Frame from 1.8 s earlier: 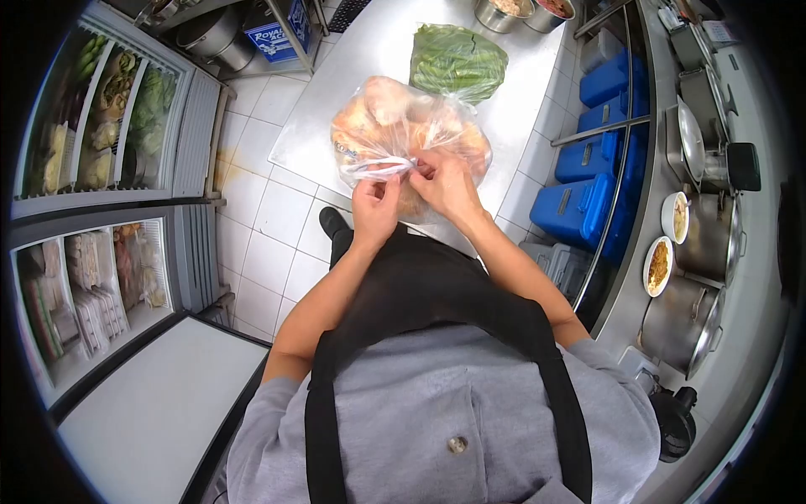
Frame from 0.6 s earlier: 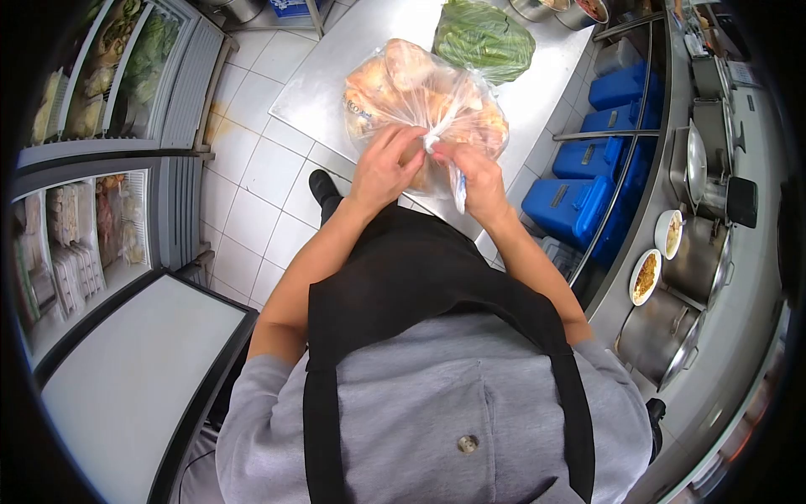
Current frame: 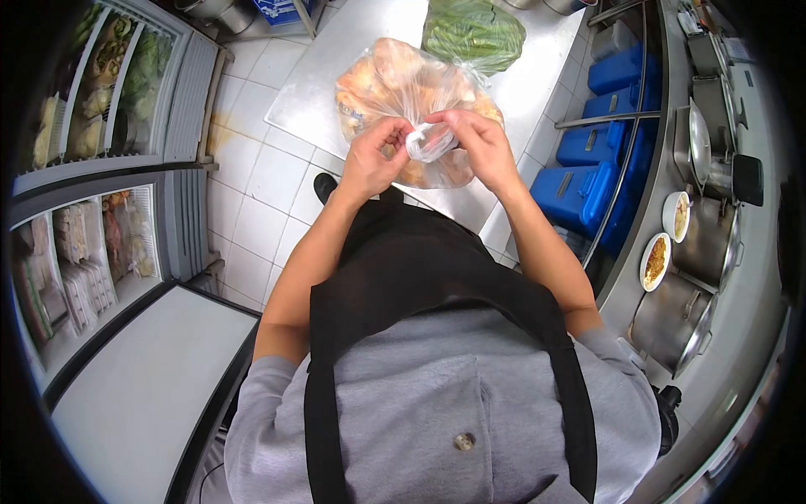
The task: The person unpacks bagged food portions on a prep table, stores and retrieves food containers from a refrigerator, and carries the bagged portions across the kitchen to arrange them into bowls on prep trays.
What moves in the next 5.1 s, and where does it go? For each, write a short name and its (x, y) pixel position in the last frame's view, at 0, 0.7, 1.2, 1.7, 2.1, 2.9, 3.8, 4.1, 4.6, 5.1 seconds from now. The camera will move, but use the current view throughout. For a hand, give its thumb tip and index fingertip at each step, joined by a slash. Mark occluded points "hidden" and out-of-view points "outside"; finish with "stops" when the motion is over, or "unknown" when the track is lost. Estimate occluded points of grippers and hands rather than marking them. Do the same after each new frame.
large clear plastic bag of meat portions: (418, 108) (412, 103) (411, 96) (431, 115) (485, 95) (455, 117) (473, 123) (462, 127) (453, 129) (476, 124)
wrapped meat portion: hidden hidden hidden hidden hidden hidden hidden hidden (443, 133) (495, 143)
left hand: (410, 145)/(410, 131) (410, 147)/(413, 135) (415, 121)/(409, 98) (414, 43)/(412, 52) outside/(397, 10) (448, 110)/(470, 93) (461, 119)/(488, 107) (429, 115)/(459, 100) (438, 117)/(464, 99) (461, 124)/(468, 93)
right hand: (444, 125)/(432, 120) (429, 144)/(433, 136) (427, 127)/(426, 130) (433, 95)/(437, 69) (508, 64)/(503, 37) (467, 136)/(488, 105) (463, 150)/(479, 118) (461, 144)/(465, 108) (444, 152)/(455, 117) (491, 191)/(470, 142)

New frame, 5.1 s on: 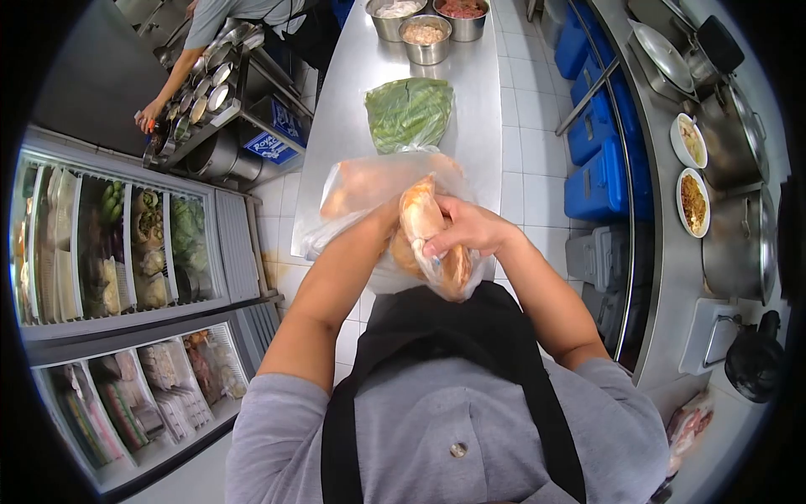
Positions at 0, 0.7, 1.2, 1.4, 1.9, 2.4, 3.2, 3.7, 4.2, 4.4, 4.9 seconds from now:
large clear plastic bag of meat portions: (384, 212) (402, 216) (397, 216) (396, 213) (387, 220) (362, 231) (344, 231) (316, 243) (268, 381) (254, 426) (243, 451)
wrapped meat portion: (421, 212) (465, 114) (465, 122) (465, 122) (465, 122) (465, 122) (465, 122) (465, 122) (465, 122) hidden hidden
wrapped meat portion: (451, 267) (473, 166) (485, 166) (485, 166) (485, 166) (485, 166) (485, 166) (485, 166) hidden hidden hidden
wrapped meat portion: hidden hidden hidden (447, 177) (434, 173) (427, 165) (428, 172) (428, 172) hidden hidden hidden
wrapped meat portion: hidden (369, 112) (360, 105) (358, 105) (347, 113) stops
wrapped meat portion: hidden (339, 192) (367, 145) (366, 144) (354, 147) stops
left hand: (422, 199)/(417, 171) (374, 147)/(389, 83) (363, 115)/(347, 102) (367, 110)/(345, 104) (385, 211)/(370, 157) (270, 194)/(285, 196) (316, 178)/(312, 169) (340, 162)/(278, 86) (300, 320)/(271, 290) (262, 355)/(241, 338) (240, 395)/(244, 384)
right hand: (424, 252)/(406, 220) (455, 120)/(484, 117) (418, 210)/(418, 205) (433, 190)/(435, 184) (446, 202)/(405, 148) (437, 164)/(439, 150) (308, 162)/(287, 130) (339, 169)/(339, 180) (241, 333)/(241, 326) (231, 398)/(229, 392) (138, 393)/(123, 366)

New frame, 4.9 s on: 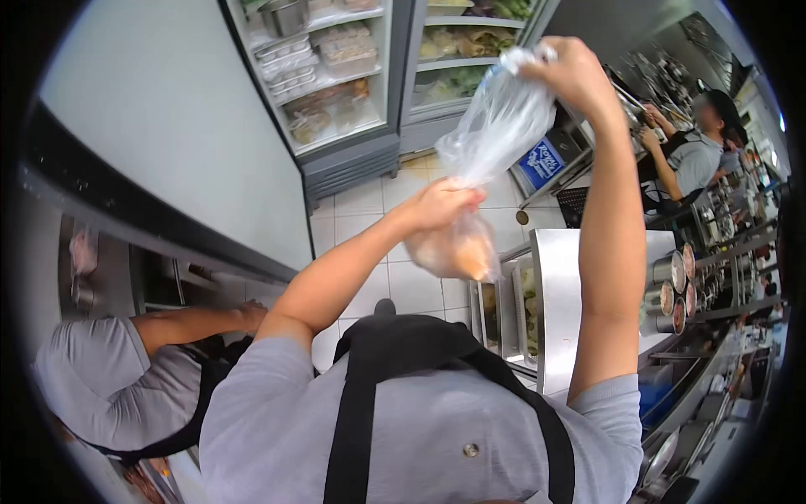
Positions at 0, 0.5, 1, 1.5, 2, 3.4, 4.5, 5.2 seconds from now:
large clear plastic bag of meat portions: (460, 220) (418, 217) (559, 159) (453, 177) (375, 142) (370, 128) (346, 125) (355, 119)
left hand: (474, 201)/(483, 206) (459, 191)/(445, 195) (560, 105)/(559, 118) (463, 139)/(466, 139) (403, 133)/(400, 129) (373, 107)/(371, 103) (361, 118)/(357, 109) (325, 146)/(320, 136)
right hand: (526, 65)/(546, 56) (516, 187)/(512, 180) (539, 134)/(528, 119) (478, 147)/(473, 145) (398, 108)/(408, 120) (369, 101)/(368, 105) (366, 117)/(352, 120) (330, 87)/(322, 88)

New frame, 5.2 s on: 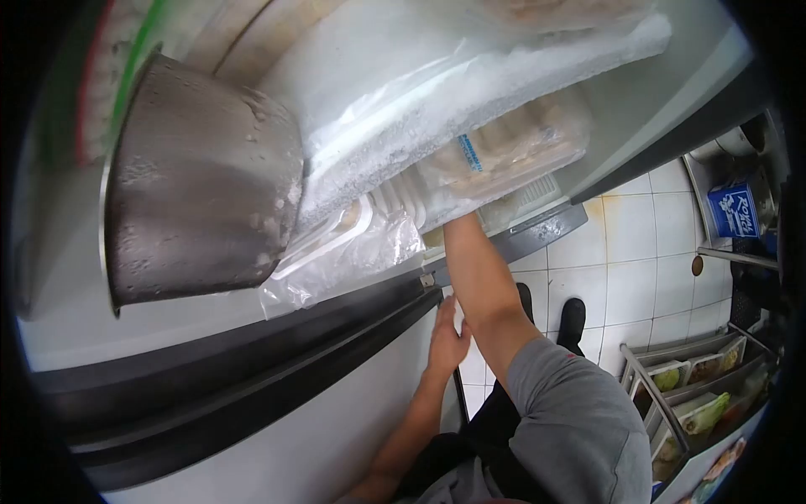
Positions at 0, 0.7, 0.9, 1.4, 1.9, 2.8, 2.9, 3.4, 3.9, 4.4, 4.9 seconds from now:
large clear plastic bag of meat portions: (517, 239) (528, 206) (525, 187) (518, 185) (555, 201) stops
steel pot of white balls: (201, 183) (201, 183) (201, 183) (201, 183) (201, 183) outside outside (555, 488) (608, 503) (649, 459) (694, 482)
left hand: (465, 320)/(454, 294) (502, 232)/(490, 201) (510, 221)/(489, 199) (508, 190)/(499, 180) (495, 305)/(494, 296) unknown
right hand: (452, 147)/(437, 144) (555, 177)/(558, 171) (513, 170)/(521, 164) (520, 200)/(518, 171) (536, 331)/(548, 304) unknown

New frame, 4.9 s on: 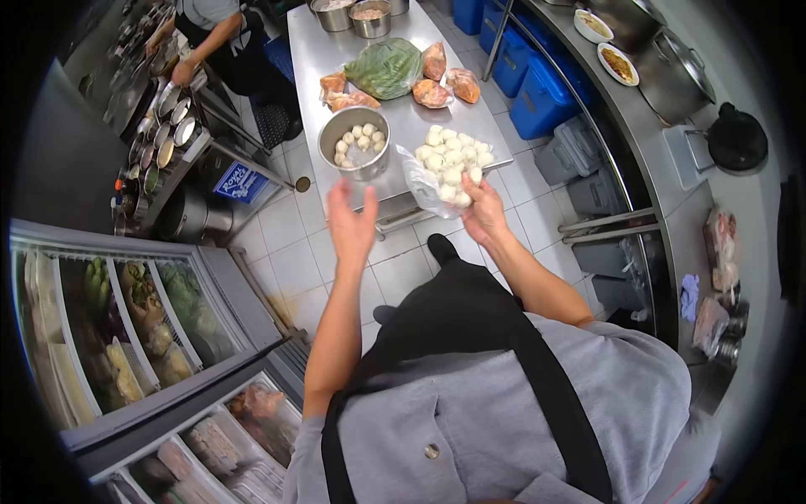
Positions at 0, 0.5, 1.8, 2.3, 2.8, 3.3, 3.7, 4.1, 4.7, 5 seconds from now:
small clear plastic bag for white balls: (448, 164) (422, 155) (416, 163) (425, 157) (429, 147) (427, 150) (435, 136) (441, 148) (441, 151) (437, 143)
left hand: (375, 190)/(351, 179) (404, 120)/(406, 121) (404, 121)/(413, 126) (434, 128)/(418, 130) (427, 98)/(422, 109) (437, 85)/(427, 97) (443, 81)/(433, 88) (438, 118)/(427, 111) (442, 127)/(427, 123) (442, 100)/(435, 103)
right hand: (464, 174)/(456, 167) (448, 169)/(448, 170) (417, 128)/(422, 125) (433, 130)/(430, 126) (415, 146)/(415, 132) (423, 140)/(435, 146) (442, 145)/(451, 143) (449, 131)/(442, 128) (451, 139)/(450, 135) (439, 142)/(451, 139)

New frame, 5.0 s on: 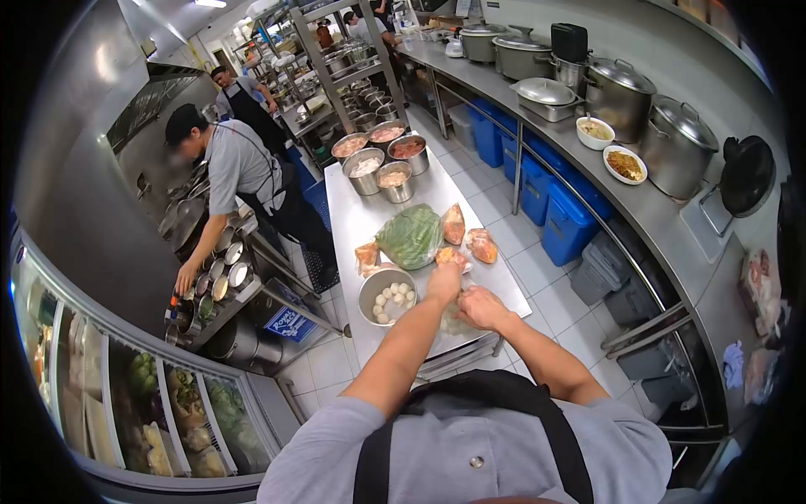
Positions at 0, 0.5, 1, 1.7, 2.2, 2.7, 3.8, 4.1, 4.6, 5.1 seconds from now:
small clear plastic bag for white balls: (457, 312) (468, 303) (473, 299) (453, 293) (391, 294) (386, 296) (379, 290) (380, 295) (488, 363) (689, 354)
left hand: (459, 271)/(454, 273) (463, 269)/(456, 274) (447, 277)/(442, 282) (427, 275)/(432, 269) (361, 293)/(362, 290) (375, 301)/(367, 293) (355, 276)/(355, 274) (373, 286)/(352, 266) (485, 349)/(492, 347) (444, 406)/(436, 404)
right hand: (456, 315)/(467, 310) (471, 318)/(477, 318) (451, 308)/(457, 310) (464, 281)/(485, 291) (387, 257)/(392, 260) (392, 285)/(400, 285) (369, 251)/(376, 251) (363, 246)/(368, 246) (502, 370)/(495, 350) (684, 358)/(683, 364)

